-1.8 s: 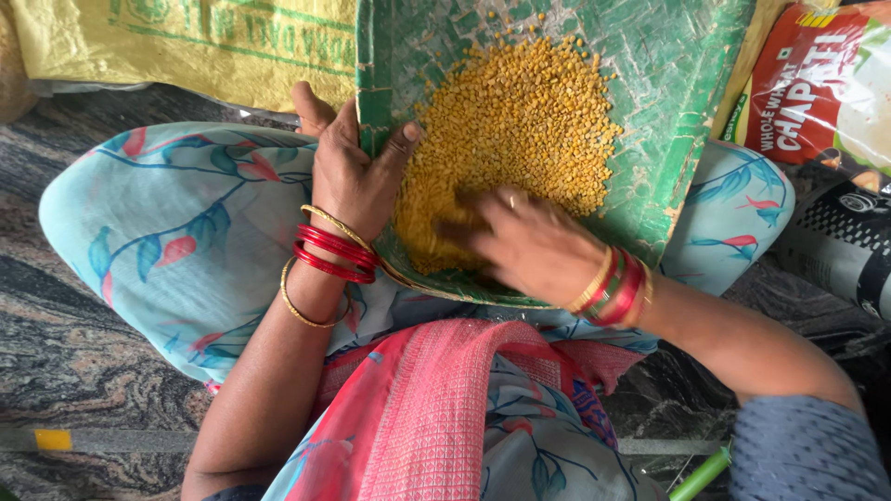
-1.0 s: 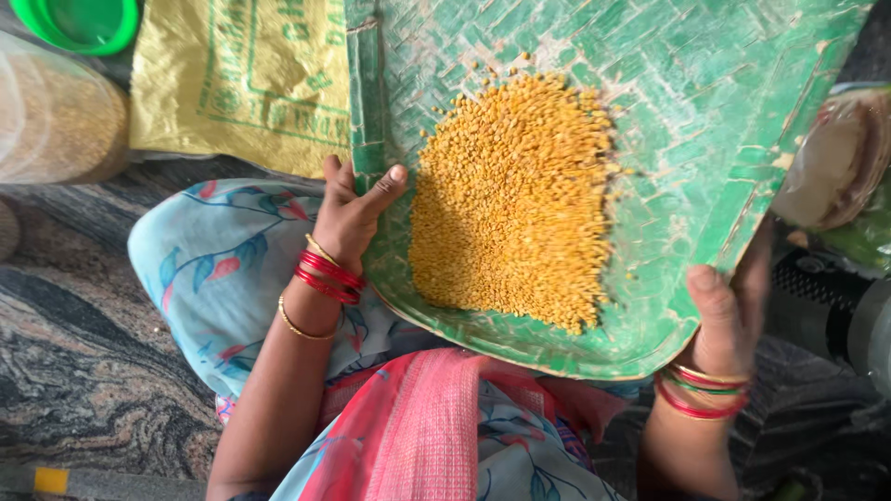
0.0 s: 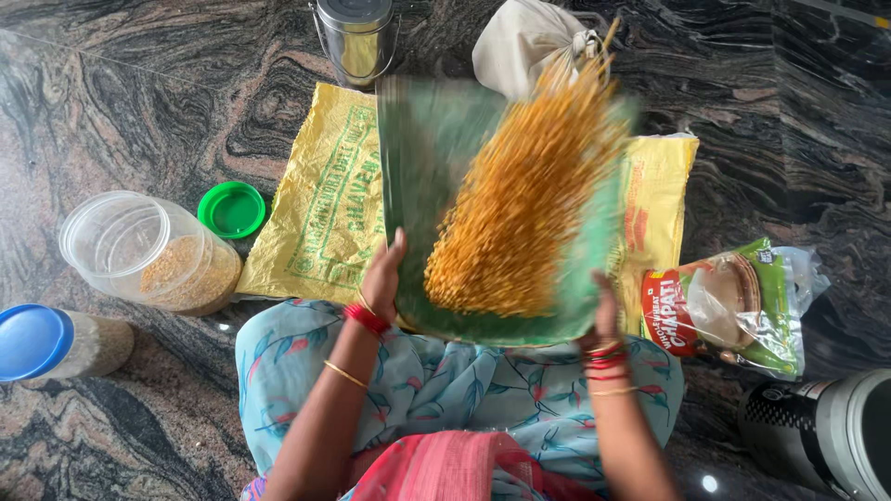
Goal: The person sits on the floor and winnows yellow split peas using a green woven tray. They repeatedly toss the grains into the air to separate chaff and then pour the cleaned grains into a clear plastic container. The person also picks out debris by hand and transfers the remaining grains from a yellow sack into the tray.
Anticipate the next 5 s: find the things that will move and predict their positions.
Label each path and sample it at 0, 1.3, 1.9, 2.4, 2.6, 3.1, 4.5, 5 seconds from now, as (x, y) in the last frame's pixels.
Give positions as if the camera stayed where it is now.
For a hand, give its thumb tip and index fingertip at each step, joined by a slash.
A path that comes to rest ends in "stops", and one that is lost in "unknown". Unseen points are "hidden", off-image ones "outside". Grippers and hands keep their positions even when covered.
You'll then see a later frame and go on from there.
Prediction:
green woven winnowing tray: (501, 209) (585, 105) (281, 84) (121, 104) (105, 107) (61, 104) outside outside
left hand: (398, 234)/(410, 225) (425, 72)/(455, 74) (159, 189)/(187, 167) (20, 197)/(34, 189) (38, 201)/(48, 195) (34, 200)/(49, 191) (76, 199)/(90, 184) (61, 198)/(80, 182)
right hand: (597, 268)/(578, 256) (726, 121)/(681, 93) (381, 177)/(351, 164) (182, 168)/(196, 130) (171, 168)/(186, 107) (183, 173)/(181, 110) (123, 244)/(103, 148) (122, 232)/(97, 133)

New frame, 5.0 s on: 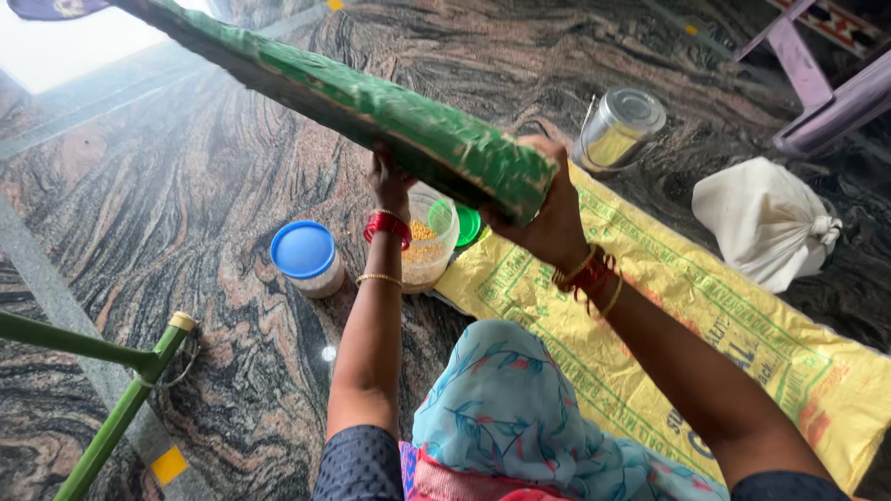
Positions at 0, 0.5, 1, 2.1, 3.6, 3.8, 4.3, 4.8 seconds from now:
green woven winnowing tray: (355, 109) (387, 93) (426, 95) (679, 342) (650, 362) stops
red and green chapati packet: outside outside outside outside outside outside outside (711, 500)
left hand: (378, 147)/(391, 141) (379, 148)/(388, 138) (400, 130)/(413, 129) (596, 378)/(596, 383) (694, 487)/(683, 406) outside/(724, 498) (684, 500)/outside (678, 494)/outside
right hand: (479, 211)/(520, 144) (489, 212)/(537, 141) (516, 201)/(560, 140) outside outside outside (800, 445)/(790, 438) (777, 430)/(768, 417)

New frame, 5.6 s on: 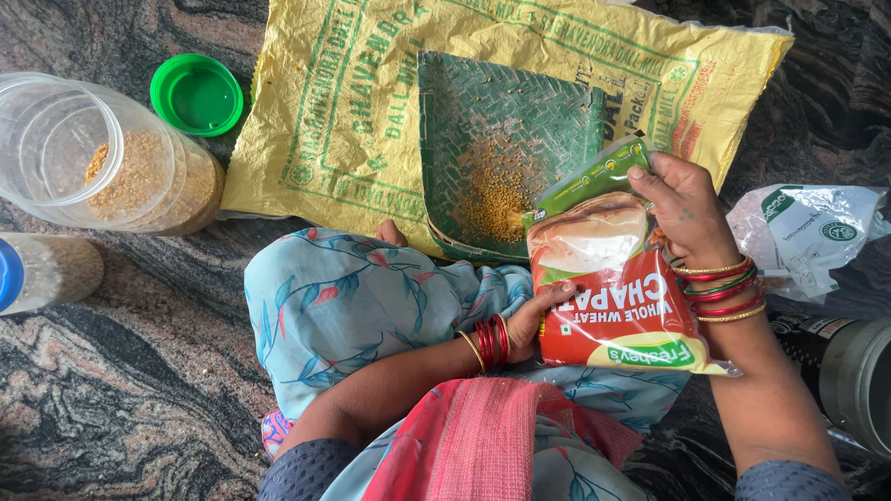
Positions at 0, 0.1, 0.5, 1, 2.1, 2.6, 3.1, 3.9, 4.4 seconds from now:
red and green chapati packet: (610, 264) (613, 265) (624, 256) (626, 255) (674, 279) (657, 261) (735, 202) (784, 210) (784, 210)
left hand: (567, 285)/(585, 294) (570, 286)/(590, 295) (583, 285)/(605, 293) (584, 286)/(605, 292) (604, 305)/(607, 244) (593, 284)/(576, 224) (531, 152)/(512, 112) (523, 179)/(509, 145) (526, 154)/(517, 125)
right hand: (632, 173)/(618, 166) (636, 170)/(623, 163) (659, 159)/(644, 148) (665, 158)/(650, 144) (808, 300)/(825, 299) (789, 294)/(821, 292) (878, 208)/outside (874, 236)/outside (607, 47)/(607, 44)

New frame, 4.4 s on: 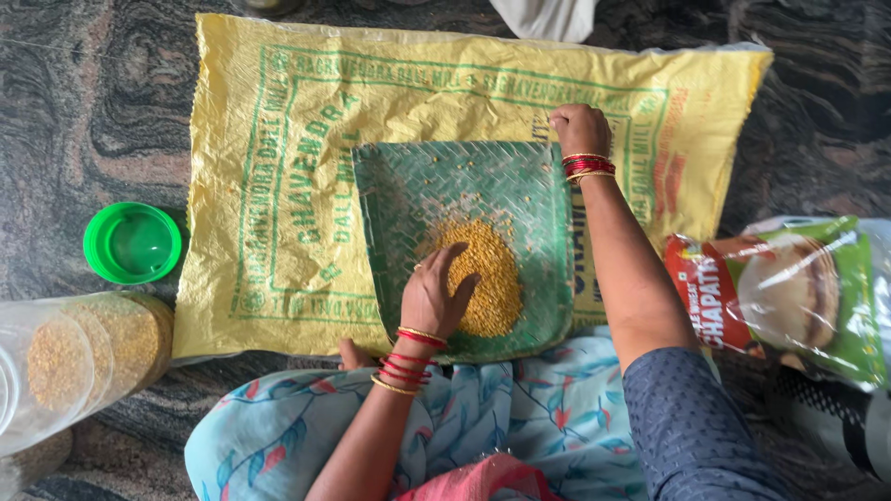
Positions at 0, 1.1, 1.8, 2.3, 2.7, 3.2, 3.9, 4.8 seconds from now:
left hand: (475, 276)/(462, 245) (478, 270)/(462, 242) (474, 267)/(459, 240) (473, 268)/(456, 240) (462, 267)/(441, 237) (456, 264)/(435, 235) (458, 266)/(437, 238) (452, 266)/(430, 235)
right hand: (554, 119)/(554, 115) (520, 168)/(516, 172) (524, 103)/(525, 109) (516, 111)/(521, 116) (489, 132)/(487, 134) (487, 80)/(490, 85) (486, 89)/(489, 89) (468, 96)/(468, 100)

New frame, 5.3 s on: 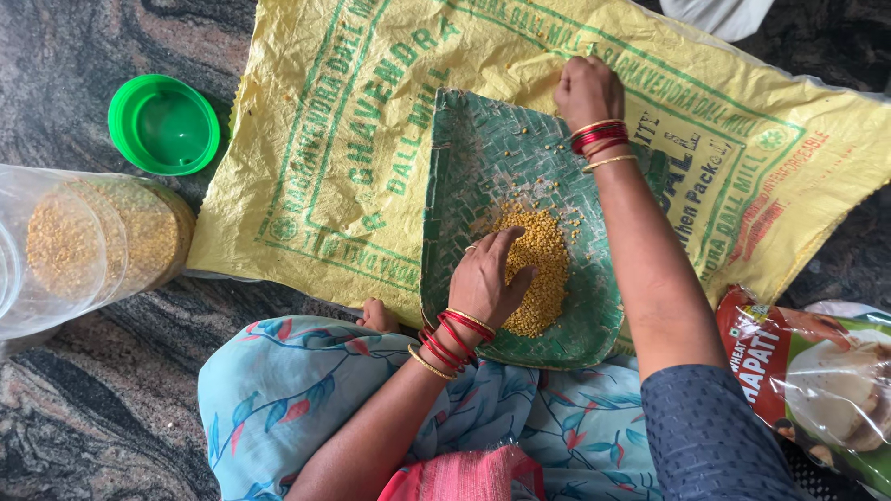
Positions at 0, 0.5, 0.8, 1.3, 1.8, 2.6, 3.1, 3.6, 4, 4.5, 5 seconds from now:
left hand: (533, 270)/(518, 231) (532, 271)/(515, 230) (531, 277)/(515, 236) (534, 273)/(516, 234) (534, 274)/(517, 235) (529, 268)/(509, 230) (529, 267)/(508, 230) (530, 264)/(509, 227) (529, 265)/(508, 227) (529, 266)/(508, 228) (525, 259)/(502, 221)
right hand: (568, 82)/(568, 87) (568, 169)/(564, 164) (550, 45)/(551, 40) (560, 23)/(558, 25) (549, 34)/(550, 32) (556, 50)/(561, 51) (562, 25)/(564, 31) (546, 9)/outside (548, 27)/(557, 30) (553, 13)/(552, 19) (538, 182)/(535, 175)

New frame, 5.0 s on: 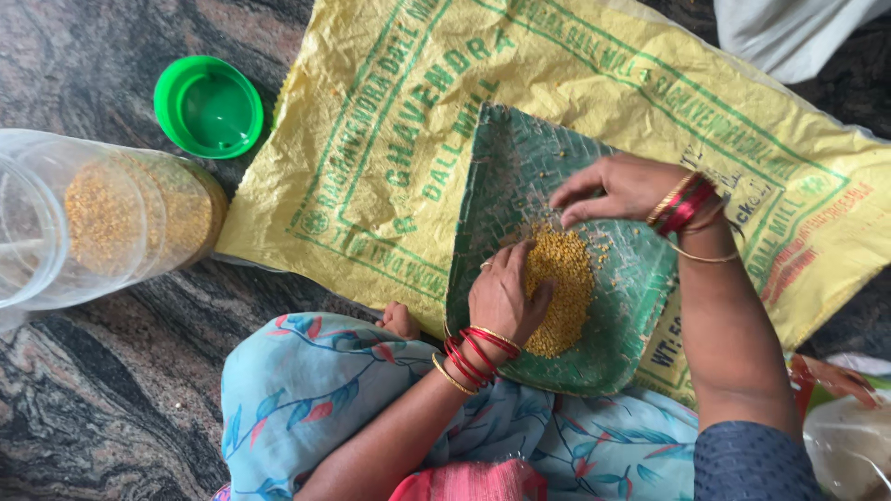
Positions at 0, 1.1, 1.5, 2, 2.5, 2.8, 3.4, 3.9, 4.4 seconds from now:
right hand: (569, 206)/(566, 198) (579, 40)/(576, 44) (556, 27)/(564, 32) (561, 88)/(568, 91) (559, 83)/(558, 87) (562, 92)/(574, 104) (570, 128)/(574, 129) (564, 175)/(554, 168) (507, 42)/(511, 46)

